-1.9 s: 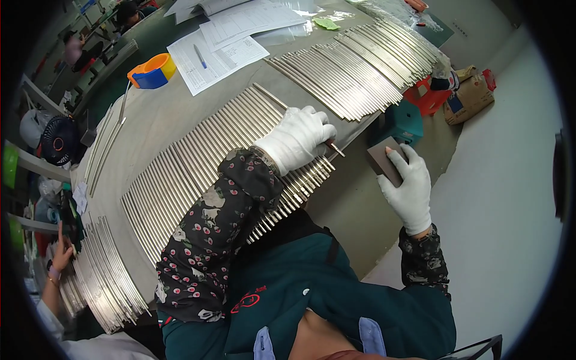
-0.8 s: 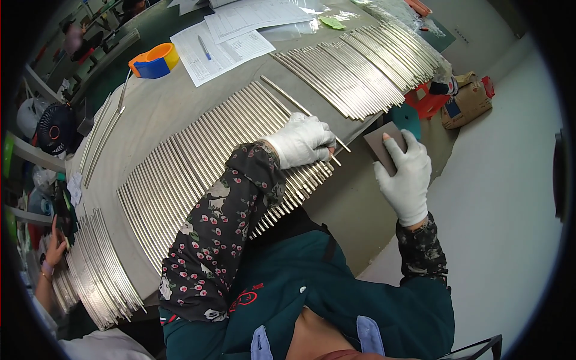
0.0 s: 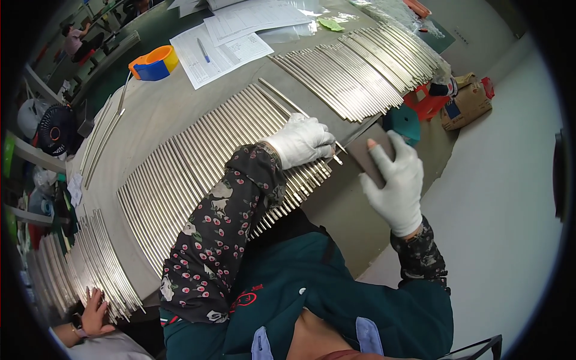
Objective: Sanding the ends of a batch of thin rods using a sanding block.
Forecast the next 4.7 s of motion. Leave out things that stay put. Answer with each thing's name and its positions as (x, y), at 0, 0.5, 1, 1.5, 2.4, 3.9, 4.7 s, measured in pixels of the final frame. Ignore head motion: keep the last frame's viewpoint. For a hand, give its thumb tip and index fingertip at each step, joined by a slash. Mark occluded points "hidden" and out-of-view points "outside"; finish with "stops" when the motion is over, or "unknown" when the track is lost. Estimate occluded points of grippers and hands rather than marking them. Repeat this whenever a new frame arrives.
brown sanding block: (371, 155) (387, 157) (385, 163) (354, 169) (343, 177) (344, 179) (384, 160)
left hand: (330, 153)/(326, 155) (327, 149)/(328, 142) (311, 165)/(316, 155) (320, 162)/(322, 155) (327, 157)/(323, 154) (323, 163)/(319, 158) (315, 161)/(314, 149)
right hand: (359, 184)/(361, 151) (377, 177)/(387, 146) (376, 183)/(385, 153) (349, 195)/(351, 163) (353, 188)/(356, 155) (347, 198)/(348, 168) (376, 180)/(385, 149)

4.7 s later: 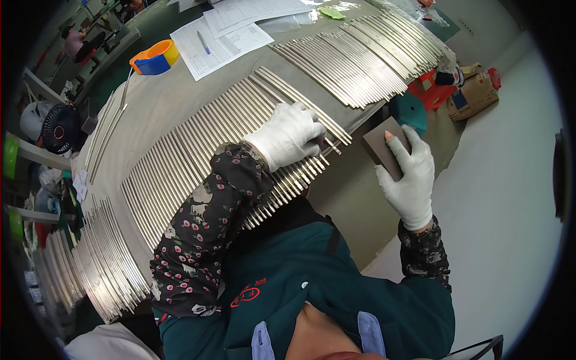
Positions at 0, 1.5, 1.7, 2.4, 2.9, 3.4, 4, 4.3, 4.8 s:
brown sanding block: (388, 148) (355, 163) (346, 177) (345, 175) (369, 148) (372, 154) (351, 166) (373, 150) (356, 164)
thin metal rod: (289, 118) (295, 118) (294, 118) (294, 117) (294, 117) (295, 117) (294, 117) (295, 117) (300, 110)
left hand: (318, 149)/(317, 138) (322, 154)/(319, 147) (322, 154)/(319, 147) (323, 153)/(321, 145) (326, 152)/(324, 150) (327, 153)/(325, 148) (327, 152)/(324, 150) (325, 153)/(324, 151) (306, 157)/(308, 146)
right hand: (379, 169)/(388, 137) (360, 180)/(362, 147) (352, 193)/(352, 160) (352, 193)/(351, 158) (362, 177)/(362, 144) (363, 182)/(365, 146) (357, 183)/(357, 152) (371, 170)/(376, 137) unknown

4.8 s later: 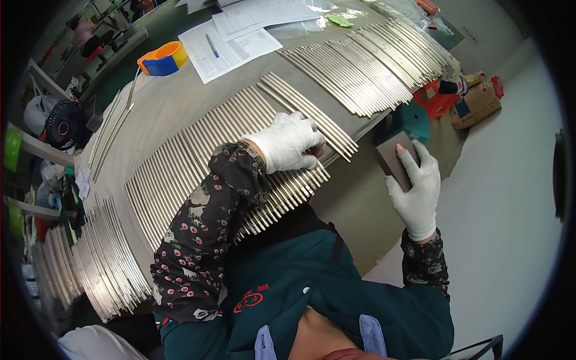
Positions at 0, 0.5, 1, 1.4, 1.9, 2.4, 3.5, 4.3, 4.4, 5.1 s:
brown sanding block: (362, 172) (344, 186) (353, 177) (379, 151) (365, 163) (394, 163) (342, 190) (388, 155) (349, 188) (360, 173)
thin metal rod: (292, 128) (298, 127) (297, 126) (298, 127) (300, 124) (304, 120) stops
left hand: (312, 164)/(313, 153) (325, 164)/(322, 157) (322, 164)/(320, 154) (321, 162)/(322, 153) (326, 160)/(324, 154) (313, 158)/(316, 145) (324, 168)/(322, 160) (329, 163)/(324, 161) stops

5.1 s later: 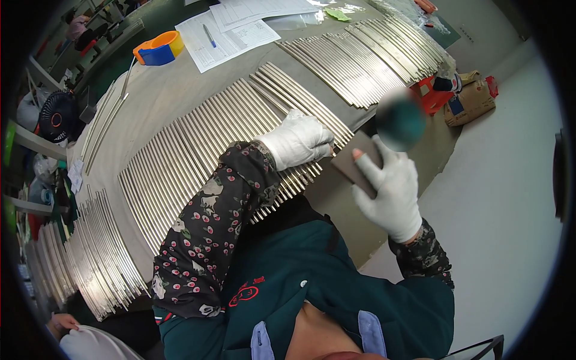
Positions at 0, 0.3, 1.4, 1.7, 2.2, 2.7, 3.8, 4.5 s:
brown sanding block: (358, 164) (389, 144) (351, 164) (367, 148) (363, 159) (386, 142) (378, 147) (377, 144)
left hand: (328, 153)/(321, 153) (328, 150)/(320, 153) (315, 160)/(316, 151) (315, 160)/(315, 150) (316, 156)/(317, 148) (320, 153)/(316, 149) (319, 156)/(319, 151) (313, 161)/(315, 151)
right hand: (361, 187)/(363, 153) (376, 173)/(383, 140) (358, 182)/(359, 151) (357, 175)/(360, 144) (357, 185)/(360, 151) (368, 170)/(373, 138) (366, 175)/(370, 142) (367, 173)/(371, 142)

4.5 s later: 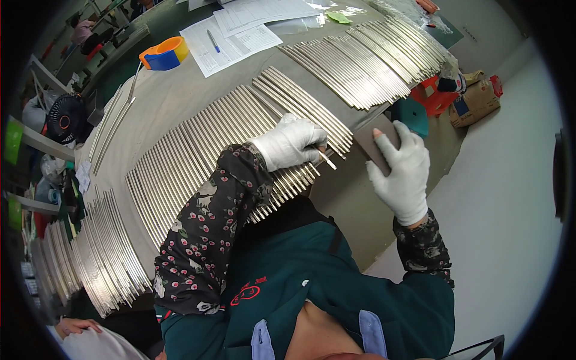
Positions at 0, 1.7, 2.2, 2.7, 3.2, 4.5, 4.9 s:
brown sanding block: (378, 144) (347, 168) (337, 181) (385, 152) (383, 156) (376, 152) (370, 147)
left hand: (316, 162)/(317, 152) (320, 158)/(316, 153) (318, 157)/(314, 153) (316, 160)/(316, 152) (299, 167)/(304, 155) (311, 166)/(313, 154) (309, 165)/(309, 156)
right hand: (369, 173)/(372, 142) (364, 176)/(367, 142) (352, 191)/(350, 158) (382, 174)/(387, 139) (378, 180)/(383, 145) (371, 175)/(375, 141) (357, 178)/(361, 145)

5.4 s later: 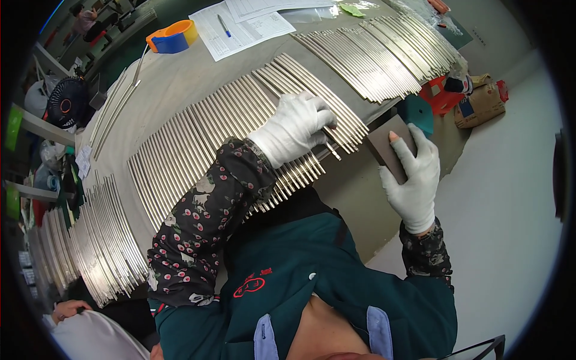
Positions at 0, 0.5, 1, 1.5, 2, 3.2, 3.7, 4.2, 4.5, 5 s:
brown sanding block: (392, 148) (382, 158) (389, 155) (352, 169) (393, 141) (383, 138) (373, 139) (360, 154) (398, 146) (335, 184)
thin metal rod: hidden (285, 122) (289, 121) (293, 117) stops
left hand: (318, 139)/(328, 124) (311, 140)/(318, 102) (308, 160)/(312, 151) (327, 148)/(320, 150) (322, 153)/(321, 146) (320, 154)/(319, 147) (320, 154)/(318, 146) (316, 156)/(319, 147) (306, 151)/(314, 136) (313, 157)/(312, 150)
right hand: (384, 170)/(393, 136) (377, 181)/(383, 148) (381, 179)/(390, 145) (354, 193)/(354, 160) (384, 163)/(392, 131) (369, 168)/(373, 134) (369, 168)/(369, 133) (367, 174)/(367, 143) (391, 167)/(398, 134) (347, 201)/(344, 166)

